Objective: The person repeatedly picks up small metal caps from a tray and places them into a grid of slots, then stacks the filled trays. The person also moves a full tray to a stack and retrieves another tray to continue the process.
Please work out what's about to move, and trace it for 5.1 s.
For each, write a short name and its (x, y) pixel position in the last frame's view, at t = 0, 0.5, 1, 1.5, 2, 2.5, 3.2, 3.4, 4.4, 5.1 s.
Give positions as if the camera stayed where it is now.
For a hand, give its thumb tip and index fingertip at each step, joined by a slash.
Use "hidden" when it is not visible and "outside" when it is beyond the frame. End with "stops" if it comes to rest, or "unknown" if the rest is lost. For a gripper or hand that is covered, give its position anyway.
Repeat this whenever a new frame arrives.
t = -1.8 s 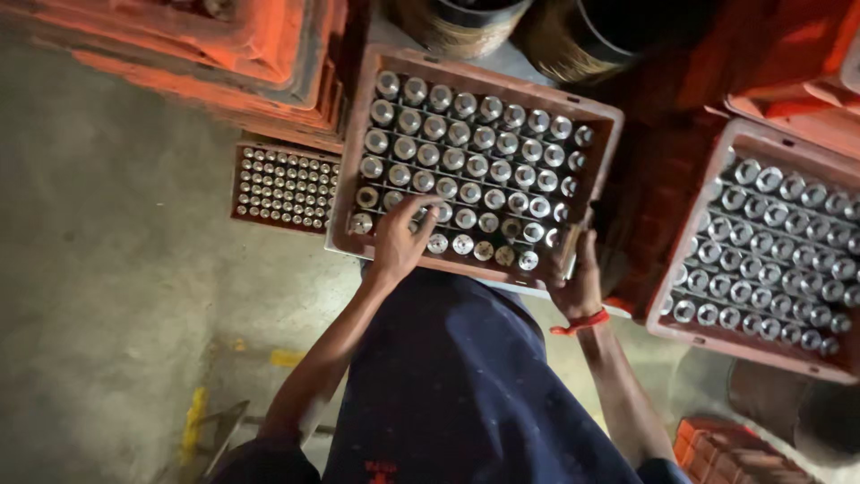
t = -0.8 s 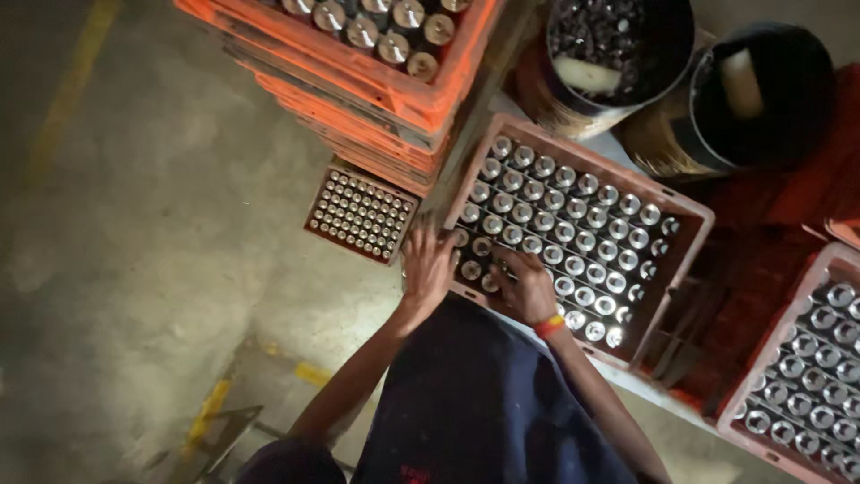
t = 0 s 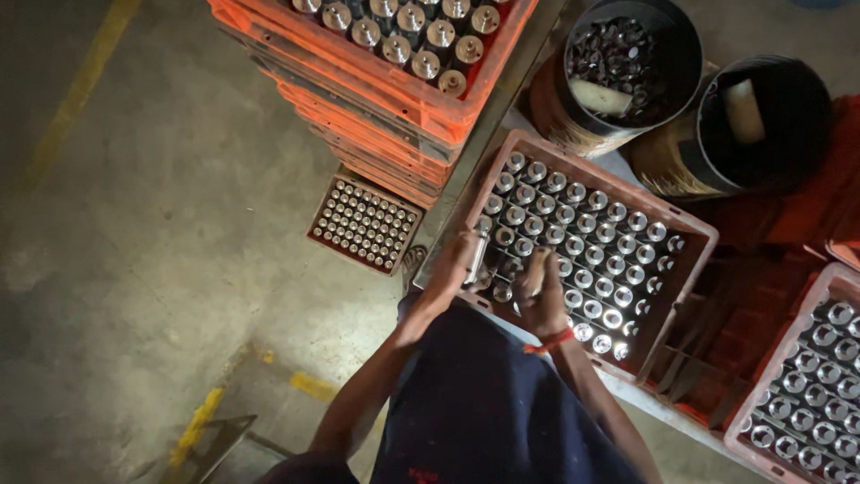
small metal cylinder: (535, 273) (514, 264) hidden hidden hidden hidden hidden hidden hidden hidden
small metal cylinder: (504, 235) (504, 235) (505, 237) (519, 248) (514, 229) hidden hidden hidden hidden hidden
left hand: (479, 242)/(480, 234) (475, 250)/(483, 231) (483, 227)/(478, 218) (492, 241)/(489, 214) (486, 210)/(494, 179) (492, 201)/(486, 184) (489, 231)/(510, 202) (492, 202)/(504, 180) (499, 211)/(510, 184) (512, 168)/(512, 138)
right hand: (537, 259)/(532, 252) (510, 259)/(512, 248) (502, 240)/(506, 234) (511, 251)/(523, 233) (509, 214)/(515, 204) (510, 214)/(512, 208) (522, 232)/(520, 214) (526, 213)/(526, 200) (524, 215)/(538, 200) (529, 158)/(532, 147)

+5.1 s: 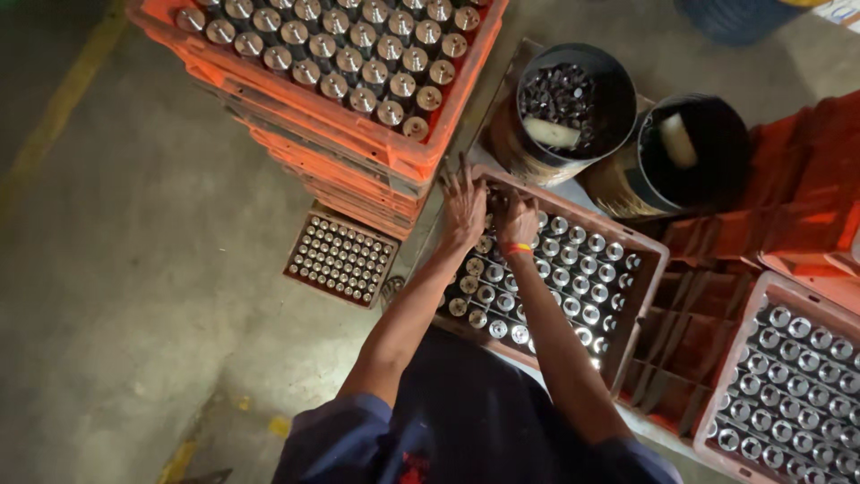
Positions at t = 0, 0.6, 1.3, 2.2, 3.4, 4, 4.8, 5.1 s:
small metal cylinder: (480, 196) (482, 223) (478, 193) stops
small metal cylinder: (503, 202) (532, 239) hidden (499, 200) stops
small metal cylinder: hidden hidden hidden hidden (536, 263) (563, 282) (521, 263) hidden
left hand: (479, 199)/(477, 172) (491, 222)/(481, 207) (519, 210)/(516, 191) (508, 227)/(519, 211) (493, 256)/(501, 241) (501, 251)/(493, 241) (497, 268)/(488, 245) (499, 277)/(489, 260)
right hand: (493, 189)/(495, 180) (539, 213)/(530, 208) (531, 215)/(537, 208) (542, 243)/(544, 231) (535, 266)/(538, 254) (578, 275)/(579, 267) (505, 282)/(520, 266) (505, 280)/(521, 270)

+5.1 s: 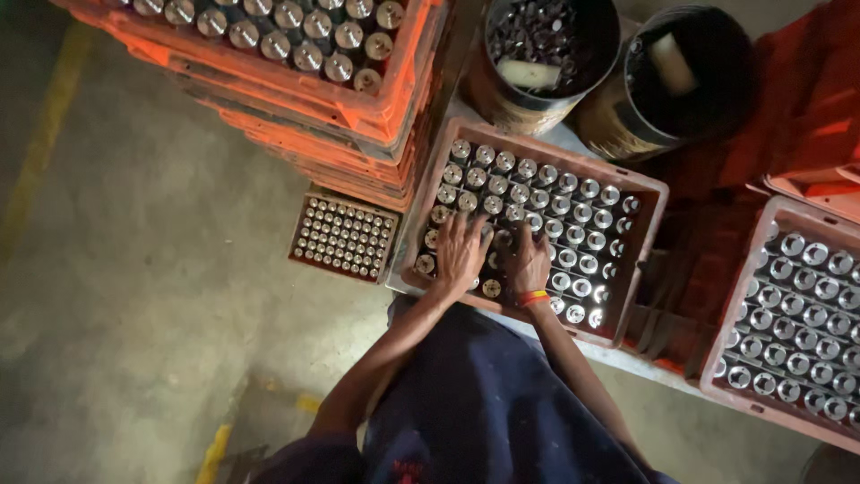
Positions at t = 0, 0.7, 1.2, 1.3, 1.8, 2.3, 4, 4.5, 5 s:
small metal cylinder: (524, 235) (535, 253) (504, 237) (504, 237) (504, 237) hidden hidden hidden hidden
small metal cylinder: hidden hidden (456, 252) (458, 251) (475, 260) hidden hidden hidden hidden
small metal cylinder: hidden hidden (499, 263) (501, 261) (529, 282) hidden hidden hidden hidden
left hand: (493, 236)/(482, 220) (489, 242)/(482, 220) (475, 261)/(469, 241) (476, 258)/(469, 244) (489, 264)/(482, 248) (421, 247)/(418, 218) unknown
right hand: (499, 239)/(515, 227) (533, 235)/(528, 236) (495, 265)/(499, 258) (497, 268)/(492, 257) (518, 267)/(525, 254) (536, 289)/(540, 267) outside outside outside

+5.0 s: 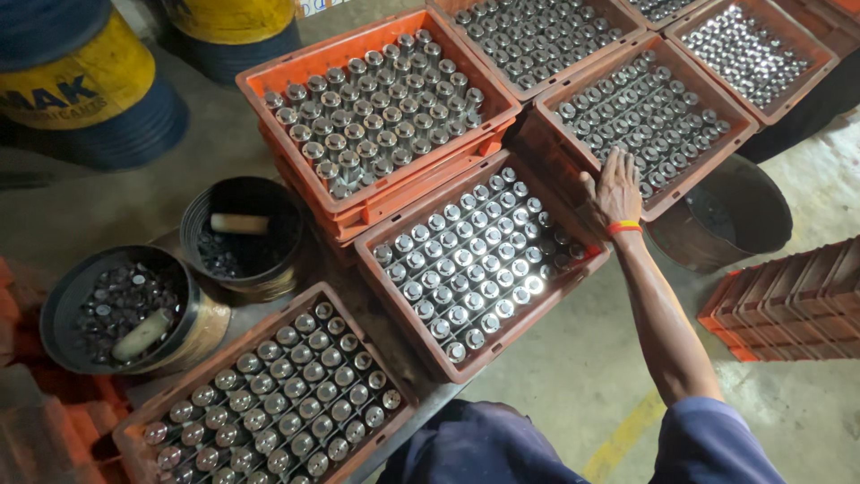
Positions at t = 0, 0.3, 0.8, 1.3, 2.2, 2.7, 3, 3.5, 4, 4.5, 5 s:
stack of orange crates of metal parts: (750, 56) (750, 56) (750, 56) (750, 56) (734, 67) (725, 71) (726, 72) (744, 65) (747, 66) (787, 48) (810, 35)
right hand: (578, 168)/(618, 139) (577, 165)/(617, 135) (602, 168)/(633, 138) (798, 112)/(776, 116) (713, 153)/(720, 151) (717, 157)/(723, 154) (725, 156)/(731, 152) (742, 139)/(747, 136) (720, 133)/(733, 138) (806, 92)/(801, 91) (859, 71)/outside

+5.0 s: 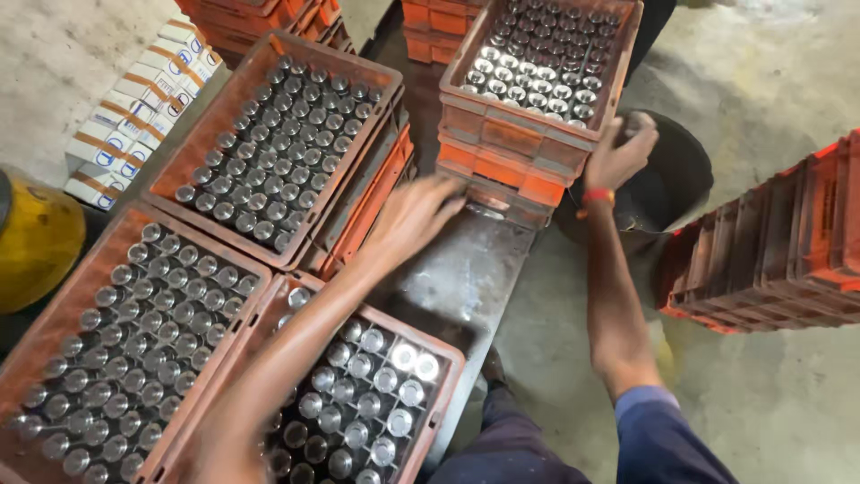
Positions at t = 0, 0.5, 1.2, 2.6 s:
left hand: (460, 203)/(456, 187) (218, 458)/(168, 448) outside (195, 483)/outside
right hand: (615, 112)/(631, 107) (538, 130)/(565, 97) (534, 125)/(564, 91) (520, 215)/(544, 175)

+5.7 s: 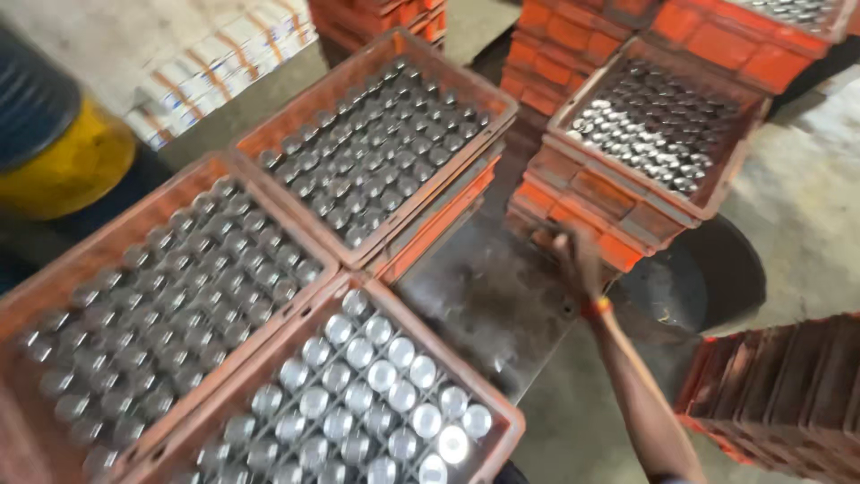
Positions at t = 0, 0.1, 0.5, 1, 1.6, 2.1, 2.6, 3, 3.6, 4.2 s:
orange crate of metal cylinders: (356, 410) (356, 410) (339, 440) (338, 436) (324, 462) (395, 443) (506, 337) (514, 314) (519, 311) (537, 277)
right hand: (557, 243)/(556, 232) (511, 282)/(501, 280) (465, 325)/(451, 333) (443, 341)/(433, 353) (401, 352)/(393, 370) (445, 321)/(434, 338) (527, 295)/(510, 305) (601, 316)/(578, 316) (565, 374)/(548, 358) (574, 351)/(558, 335)

